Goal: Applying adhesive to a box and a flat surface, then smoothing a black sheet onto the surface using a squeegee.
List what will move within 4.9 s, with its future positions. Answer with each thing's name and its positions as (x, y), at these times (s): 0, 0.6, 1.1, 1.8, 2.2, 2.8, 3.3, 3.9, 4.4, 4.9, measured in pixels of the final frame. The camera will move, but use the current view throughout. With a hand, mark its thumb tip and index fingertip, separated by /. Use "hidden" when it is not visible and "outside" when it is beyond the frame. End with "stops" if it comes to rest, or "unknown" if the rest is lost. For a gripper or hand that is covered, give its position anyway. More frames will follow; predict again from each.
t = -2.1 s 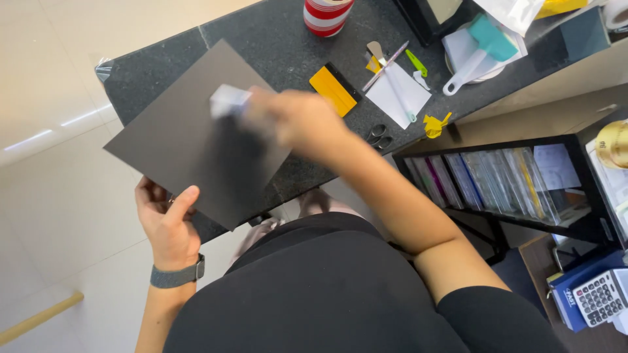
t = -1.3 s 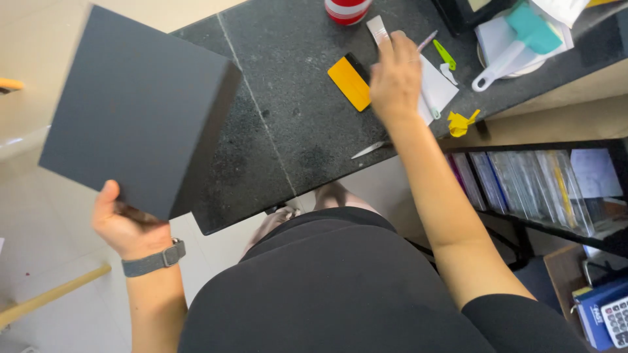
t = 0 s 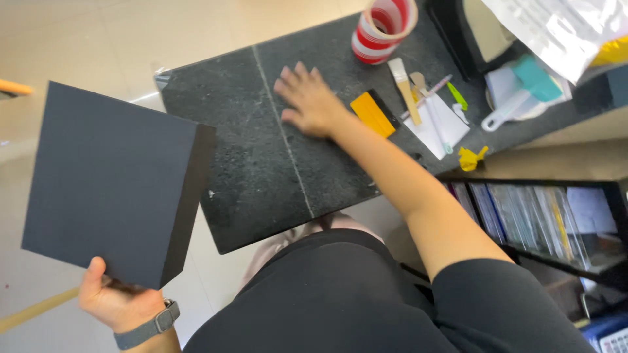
black card sheet: (110, 181) (243, 164) (195, 170) stops
white sheet of printed labels: (559, 29) (559, 29) (578, 32) (286, 124) (265, 129) (267, 130) (279, 123) (261, 128) (246, 151) (246, 151)
pink glitter weeding pen: (429, 95) (429, 95) (429, 95) (429, 95) (429, 95) (433, 89) (465, 58) (351, 167) (349, 155) (346, 161)
left hand: (103, 258)/(97, 239) (213, 203)/(207, 180) (220, 184)/(177, 171) (253, 173)/(228, 153) (252, 205)/(234, 192) (257, 205)/(249, 196) (287, 186)/(276, 167) (286, 190)/(272, 172) (278, 195)/(262, 178) (297, 167)/(291, 163)
right hand: (283, 115)/(276, 85) (419, 109)/(410, 109) (572, 61)/(562, 60) (394, 142)/(369, 134) (425, 113)/(432, 108) (456, 85)/(448, 77) (478, 78)/(466, 73) (320, 155)/(315, 148) (321, 152)/(321, 147) (318, 159)/(317, 156)

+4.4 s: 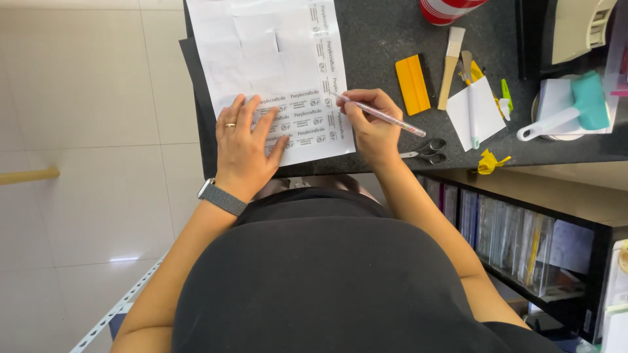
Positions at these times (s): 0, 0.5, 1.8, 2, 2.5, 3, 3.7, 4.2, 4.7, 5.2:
pink glitter weeding pen: (381, 115) (373, 121) (370, 122) (370, 122) (371, 120) (370, 117) (373, 118) (372, 115) stops
left hand: (286, 135)/(274, 110) (316, 111)/(311, 104) (315, 110)/(315, 108) (315, 110)/(315, 107) (318, 106)/(315, 107) (320, 109)/(315, 106) (320, 110)/(314, 106) (320, 110)/(315, 107) (318, 112)/(315, 107) (316, 115)/(316, 105)
right hand: (348, 102)/(350, 97) (341, 110)/(342, 106) (338, 113)/(340, 111) (338, 113)/(340, 110) (338, 110)/(341, 108) (337, 109)/(338, 104) (342, 111)/(342, 106) (338, 110)/(340, 104) (336, 107)/(336, 101) (335, 107)/(337, 99)

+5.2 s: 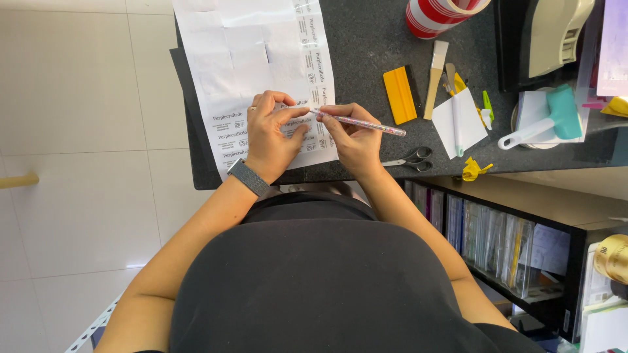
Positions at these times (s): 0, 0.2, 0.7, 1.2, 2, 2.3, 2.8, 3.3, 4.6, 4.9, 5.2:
white sheet of printed labels: (255, 76) (255, 76) (255, 76) (255, 76) (255, 76) (255, 76) (255, 76) (255, 76) (414, 41) (478, 65) (458, 98)
pink glitter weeding pen: (360, 123) (361, 122) (361, 121) (357, 121) (380, 78) (338, 140) stops
small clear sticker label: hidden hidden hidden (297, 117) (297, 117) (303, 115) (298, 116) (294, 116) hidden (575, 175) (508, 163)
left hand: (306, 124)/(306, 115) (304, 126)/(307, 115) (299, 128)/(306, 111) (304, 113)/(301, 105) (305, 119)/(295, 115) (311, 120)/(296, 111) (307, 119)/(295, 107) (304, 122)/(289, 95) outside (465, 10)/(462, 3) (390, 26)/(392, 24)
right hand: (324, 116)/(326, 109) (324, 116)/(327, 109) (324, 115)/(327, 108) (318, 114)/(321, 107) (367, 101)/(369, 100) (317, 116)/(318, 120) (313, 116)/(317, 120) (306, 119)/(314, 124) (517, 165)/(516, 172) (576, 191)/(573, 198) (484, 149)/(484, 154)

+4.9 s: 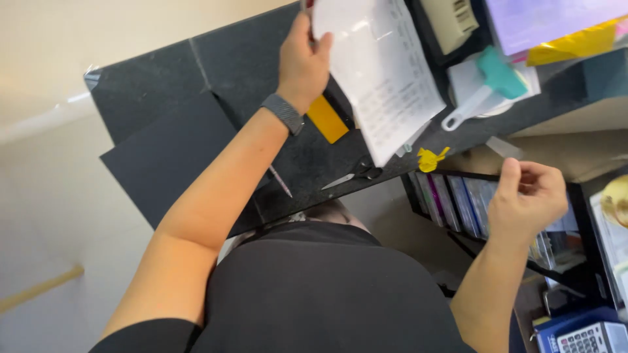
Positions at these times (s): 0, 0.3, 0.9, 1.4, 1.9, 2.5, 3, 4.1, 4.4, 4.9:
white sheet of printed labels: (378, 69) (376, 103) stops
small clear sticker label: (503, 148) (420, 162) (240, 190) (236, 195) (253, 182) stops
left hand: (329, 34)/(325, 28) (253, 81)/(256, 77) (220, 191)/(218, 181) (210, 197)/(213, 199) (230, 189)/(223, 192) (234, 184)/(225, 191) stops
right hand: (515, 161)/(517, 169) (395, 153)/(396, 159) (256, 185)/(261, 188) (254, 189)/(260, 193) (268, 176)/(274, 180) stops

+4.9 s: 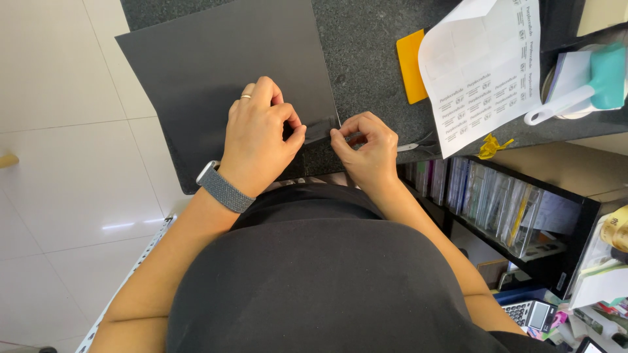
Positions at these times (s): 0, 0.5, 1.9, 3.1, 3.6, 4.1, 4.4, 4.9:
yellow squeegee with black felt edge: (411, 68) (411, 68) (411, 68) (385, 63) (332, 134) (326, 132) (323, 131) (346, 128)
left hand: (299, 127)/(288, 135) (296, 127)/(286, 130) (271, 161)/(274, 93) (278, 162)/(272, 94) stops
right hand: (334, 130)/(341, 137) (335, 129)/(349, 128) (274, 181)/(286, 127) (384, 81)/(409, 30) (314, 139)/(336, 94) (311, 136)/(342, 94) (308, 133)/(345, 94) (329, 125)/(374, 95)

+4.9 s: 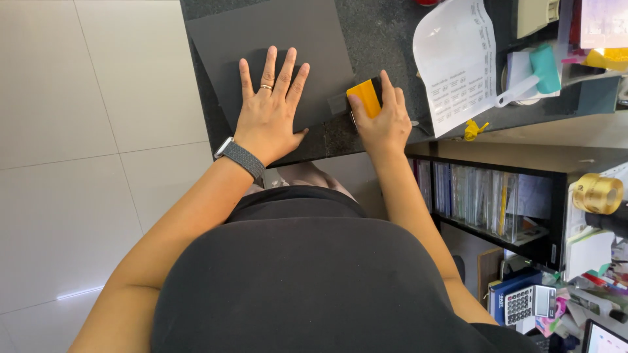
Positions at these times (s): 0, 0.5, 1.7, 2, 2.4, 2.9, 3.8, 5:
yellow squeegee with black felt edge: (366, 98) (351, 115) (388, 88) (389, 97) (375, 98) (359, 97) stops
right hand: (352, 97)/(385, 72) (337, 115)/(367, 87) (361, 105)/(372, 65) (368, 108)/(389, 76) (351, 109)/(378, 76) (337, 106)/(365, 73) (339, 104)/(367, 68) (337, 104)/(357, 64)

